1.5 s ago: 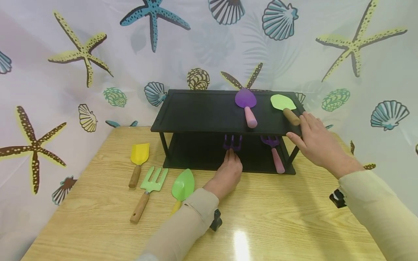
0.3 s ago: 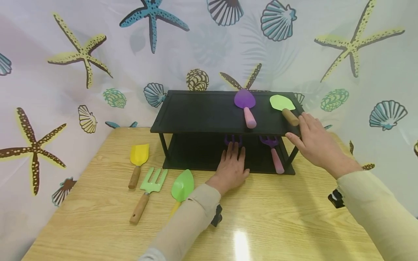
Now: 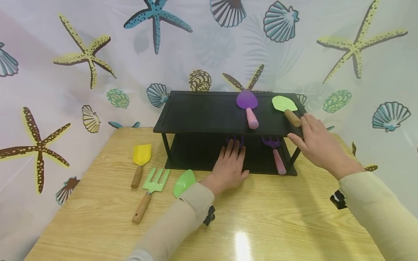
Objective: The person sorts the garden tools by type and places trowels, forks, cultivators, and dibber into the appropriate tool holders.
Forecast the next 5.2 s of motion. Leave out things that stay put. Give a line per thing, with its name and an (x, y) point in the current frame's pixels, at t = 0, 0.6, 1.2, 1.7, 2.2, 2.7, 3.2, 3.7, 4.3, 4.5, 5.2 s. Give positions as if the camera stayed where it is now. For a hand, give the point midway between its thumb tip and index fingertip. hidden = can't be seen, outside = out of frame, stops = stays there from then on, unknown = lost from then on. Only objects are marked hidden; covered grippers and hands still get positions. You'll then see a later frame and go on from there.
green trowel with yellow handle: (181, 195) (181, 195) (181, 195) (181, 195) (181, 195) (181, 195) (181, 195) (178, 203) (179, 203) (180, 203) (177, 190)
left hand: (246, 157) (234, 161) (216, 168) (201, 180) (192, 195) (192, 206) (189, 209) (184, 208) (184, 207) (183, 208) (184, 191)

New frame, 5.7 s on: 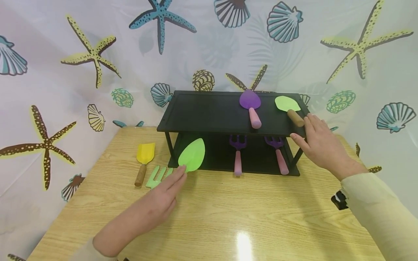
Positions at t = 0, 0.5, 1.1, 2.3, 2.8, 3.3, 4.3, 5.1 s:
green trowel with yellow handle: (184, 171) (187, 164) (192, 137) (202, 108) stops
left hand: (183, 182) (186, 175) (193, 149) (209, 116) (211, 117) (214, 112) (205, 111) (185, 126)

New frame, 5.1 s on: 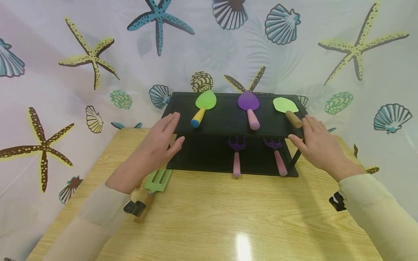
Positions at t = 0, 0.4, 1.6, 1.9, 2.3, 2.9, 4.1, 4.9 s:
green garden fork with wooden handle: (151, 193) (151, 193) (151, 193) (151, 193) (151, 193) (152, 191) (153, 190) (169, 179)
left hand: (184, 127) (178, 144) (158, 182) (157, 189) (160, 194) (158, 195) (157, 195) (170, 183)

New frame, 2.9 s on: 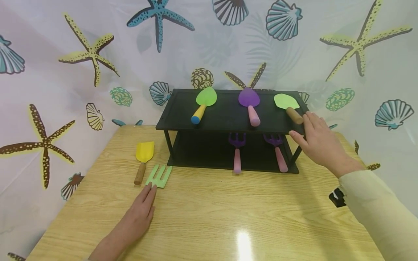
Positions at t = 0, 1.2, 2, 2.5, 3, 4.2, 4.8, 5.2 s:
green garden fork with wooden handle: (153, 188) (155, 186) (169, 175) (181, 165) (191, 154) (203, 150) stops
left hand: (159, 192) (158, 192) (170, 180) (180, 170) (193, 159) (208, 154) (211, 153) (205, 153)

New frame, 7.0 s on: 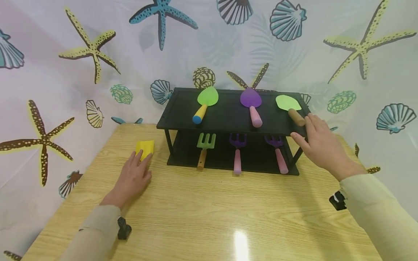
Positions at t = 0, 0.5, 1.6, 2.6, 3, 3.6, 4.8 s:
yellow shovel with wooden handle: (143, 159) (143, 160) (137, 156) (136, 121) (148, 107) (173, 101) (178, 105)
left hand: (155, 161) (153, 163) (145, 161) (144, 127) (151, 118) (168, 113) (186, 108)

